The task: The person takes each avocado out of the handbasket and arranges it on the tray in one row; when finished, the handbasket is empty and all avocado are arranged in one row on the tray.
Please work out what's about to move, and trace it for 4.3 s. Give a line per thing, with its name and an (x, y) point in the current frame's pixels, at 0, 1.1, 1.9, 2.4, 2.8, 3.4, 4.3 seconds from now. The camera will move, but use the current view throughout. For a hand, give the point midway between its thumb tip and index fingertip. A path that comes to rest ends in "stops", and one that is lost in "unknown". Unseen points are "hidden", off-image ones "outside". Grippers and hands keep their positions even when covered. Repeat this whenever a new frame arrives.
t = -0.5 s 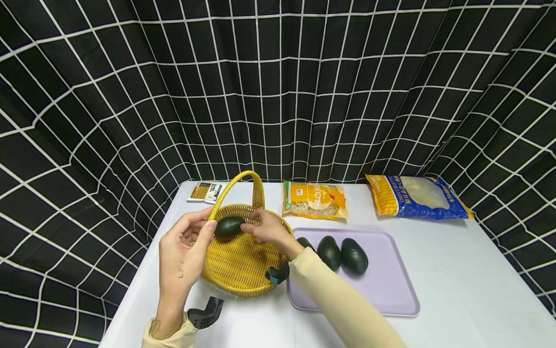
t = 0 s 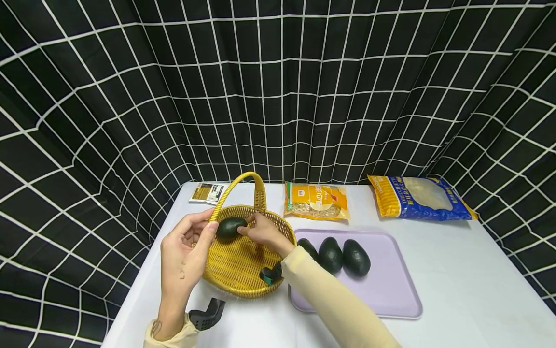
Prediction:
right hand: (248, 226) (244, 225) (241, 224) (237, 224) (231, 226) (226, 225) (235, 225)

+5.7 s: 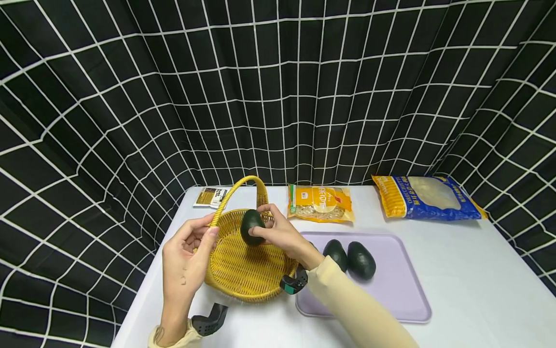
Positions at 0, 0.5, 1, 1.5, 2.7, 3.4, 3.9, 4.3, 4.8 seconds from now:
dark green avocado: (253, 227) (265, 226) (289, 222) (318, 221) (391, 244) (387, 260) stops
right hand: (258, 221) (272, 219) (296, 217) (327, 216) (402, 238) (396, 252) stops

